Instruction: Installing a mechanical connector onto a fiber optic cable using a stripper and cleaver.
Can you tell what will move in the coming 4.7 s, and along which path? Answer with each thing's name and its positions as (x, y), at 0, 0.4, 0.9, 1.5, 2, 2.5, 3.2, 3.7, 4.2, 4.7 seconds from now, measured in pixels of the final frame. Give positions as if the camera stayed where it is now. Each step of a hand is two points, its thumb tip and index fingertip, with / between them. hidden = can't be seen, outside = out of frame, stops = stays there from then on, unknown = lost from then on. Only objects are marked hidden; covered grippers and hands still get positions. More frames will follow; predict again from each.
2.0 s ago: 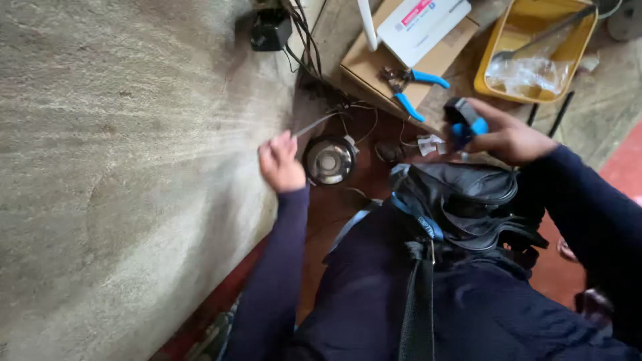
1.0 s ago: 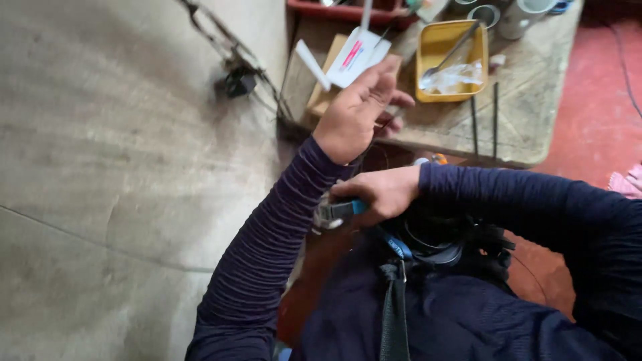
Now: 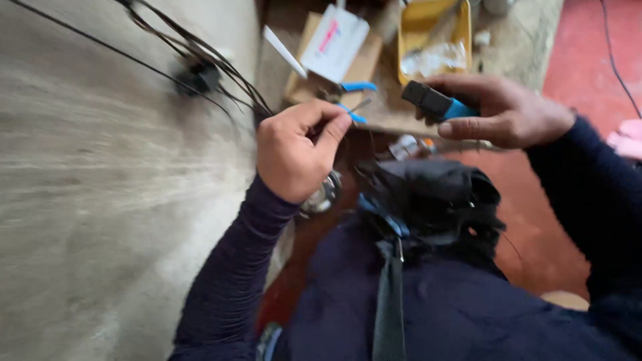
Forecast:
blue-handled black cable stripper: (441, 104) (429, 145) (422, 150) (418, 146) (418, 146) (422, 149) (420, 150) (416, 154) (406, 169) (406, 173)
thin black fiber optic cable: (353, 109) (372, 149) (374, 158) (374, 155) (376, 158) (378, 155) (380, 155) (372, 163) (368, 175) (370, 180)
left hand: (346, 114)/(341, 116) (364, 155)/(358, 153) (363, 166)/(359, 165) (359, 162)/(355, 168) (367, 164)/(363, 163) (367, 161)/(363, 161) (374, 158)/(368, 158) (362, 167)/(357, 166) (357, 179)/(364, 171) (367, 184)/(367, 176)
right hand: (442, 134)/(417, 94) (438, 175)/(406, 123) (436, 177)/(403, 129) (432, 174)/(405, 122) (430, 172)/(410, 124) (432, 176)/(413, 128) (431, 178)/(411, 128) (429, 179)/(414, 128) (423, 191)/(408, 140) (422, 199)/(406, 148)

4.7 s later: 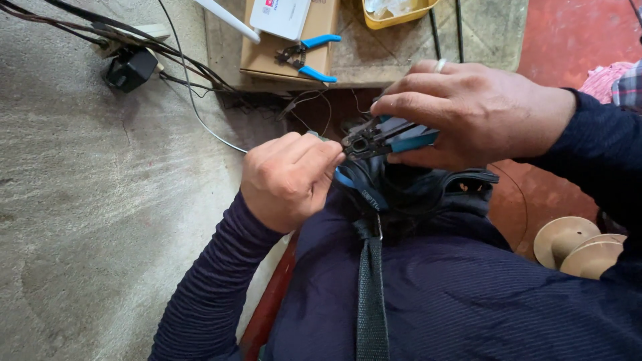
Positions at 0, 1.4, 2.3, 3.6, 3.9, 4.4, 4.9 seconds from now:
blue-handled black cable stripper: (384, 137) (470, 122) (494, 123) (530, 117) (520, 184) (472, 189) (429, 194)
thin black fiber optic cable: (343, 152) (283, 143) (297, 172) (287, 141) (289, 139) (288, 181) (263, 170)
left hand: (341, 157)/(338, 149) (276, 153)/(276, 151) (399, 173)/(377, 176) (342, 169)/(325, 177) (350, 170)/(331, 182) (344, 202)/(331, 205) (343, 239)/(335, 228)
right hand: (406, 164)/(380, 108) (466, 134)/(459, 120) (497, 130)/(472, 120) (535, 132)/(516, 110) (518, 215)/(476, 182) (399, 252)/(378, 210) (430, 163)/(406, 130)

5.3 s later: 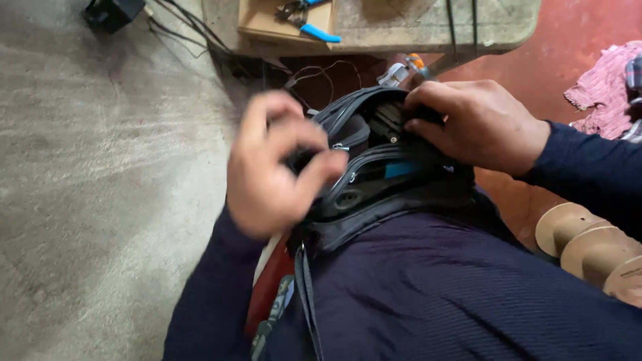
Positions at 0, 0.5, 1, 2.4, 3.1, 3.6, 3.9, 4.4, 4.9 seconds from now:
thin black fiber optic cable: (275, 96) (309, 45) (334, 10) (342, 79) (287, 29) outside outside (260, 2) (296, 29)
small black fiber cleaver: hidden hidden hidden hidden (401, 66) outside outside hidden hidden
left hand: (349, 174)/(323, 153) (378, 94)/(354, 96) (406, 71)/(374, 79) (388, 114)/(375, 109) (345, 53)/(331, 54) (314, 17)/(296, 14) (289, 20)/(269, 26) (309, 11)/(296, 27) (339, 31)/(326, 42)
right hand: (412, 131)/(412, 108) (461, 145)/(416, 107) (470, 154)/(435, 107) (418, 153)/(432, 146) (441, 109)/(419, 35) outside outside outside (401, 78)/(412, 77)

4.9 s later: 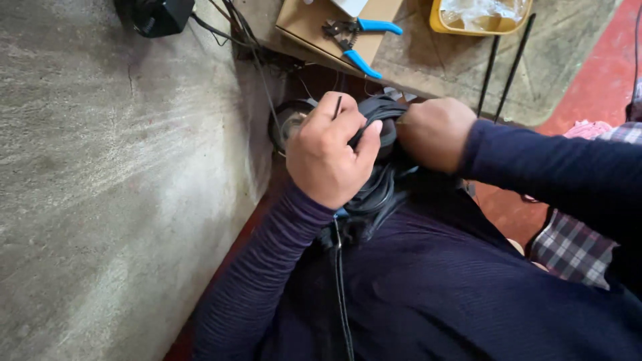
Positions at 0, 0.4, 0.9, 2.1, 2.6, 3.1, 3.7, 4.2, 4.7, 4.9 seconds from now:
thin black fiber optic cable: (337, 107) (346, 104) (336, 88) (336, 89) (338, 60) (298, 21) (289, 37) (297, 37) (276, 27) (290, 45)
small clear zip bag: hidden hidden (451, 136) (461, 126) (438, 112) (380, 123) (363, 75) (360, 90) (372, 77) (383, 67)
left hand: (376, 122)/(362, 127) (381, 138)/(365, 143) (396, 132)/(377, 141) (410, 143)/(386, 145) (423, 130)/(419, 108) (374, 104)/(362, 103) (382, 101)/(356, 100) (368, 95)/(346, 102) (372, 104)/(350, 62) (376, 107)/(360, 48)
right hand: (413, 143)/(422, 144) (415, 141)/(425, 143) (465, 140)/(463, 136) (495, 126)/(494, 120) (478, 107)/(481, 97) (423, 89)/(423, 70) (376, 112)/(402, 96) (374, 104)/(386, 107) (395, 77)/(388, 61) (421, 55)/(403, 44)

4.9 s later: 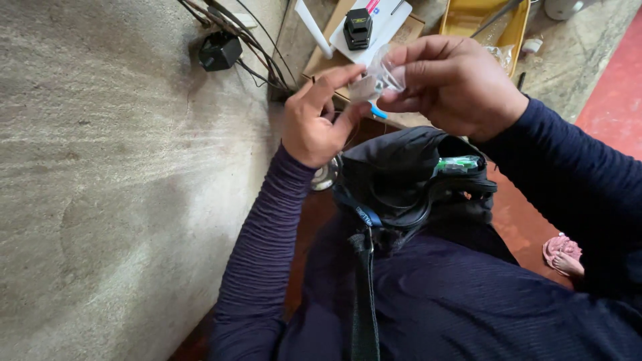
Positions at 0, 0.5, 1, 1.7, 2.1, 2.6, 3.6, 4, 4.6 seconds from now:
thin black fiber optic cable: (313, 80) (281, 61) stops
small clear zip bag: (376, 80) (370, 83) (365, 81) (375, 73) (374, 70) (367, 78) (363, 67) (361, 72) (341, 76)
green fiber connector: hidden hidden hidden (376, 63) (385, 51) (391, 57) (368, 63) (364, 67) (383, 43)
left hand: (371, 110)/(358, 65) (357, 90)/(353, 81) (360, 87)/(354, 81) (357, 80)/(353, 79) (358, 78)/(357, 79) (353, 78)/(350, 79) (369, 73)/(359, 74) (366, 81)/(353, 67) (348, 85)/(334, 75)
right hand: (404, 72)/(391, 66) (401, 83)/(392, 71) (380, 87)/(376, 64) (400, 64)/(399, 63) (402, 54)/(402, 55) (404, 50)/(398, 51) (385, 55)/(382, 52) (379, 65)/(375, 62) (396, 43)/(396, 41)

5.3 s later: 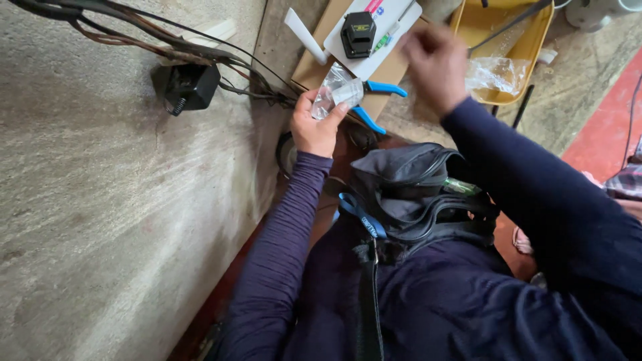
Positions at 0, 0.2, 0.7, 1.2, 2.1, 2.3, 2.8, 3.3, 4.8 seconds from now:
small clear zip bag: (334, 92) (338, 92) (343, 103) (347, 109) (351, 111) (350, 113) (352, 108) (350, 110) (346, 110)
clear plastic fiber length guide: (347, 92) (351, 92) (377, 82) (373, 97) (374, 97) (375, 107) (388, 86) (390, 95) (389, 92)
left hand: (345, 106)/(328, 91) (350, 106)/(334, 92) (336, 105)/(334, 107) (344, 112)/(342, 106) (346, 109)/(352, 109) (350, 110)/(350, 107) (350, 106)/(343, 105) (351, 107)/(343, 106) (355, 109)/(347, 98)
right hand: (415, 31)/(415, 28) (367, 92)/(369, 88) (390, 82)/(391, 76) (384, 100)/(385, 98) (386, 95)/(391, 90) (385, 108)/(384, 104) (379, 97)/(384, 80) (384, 100)/(388, 95) (382, 98)/(387, 91)

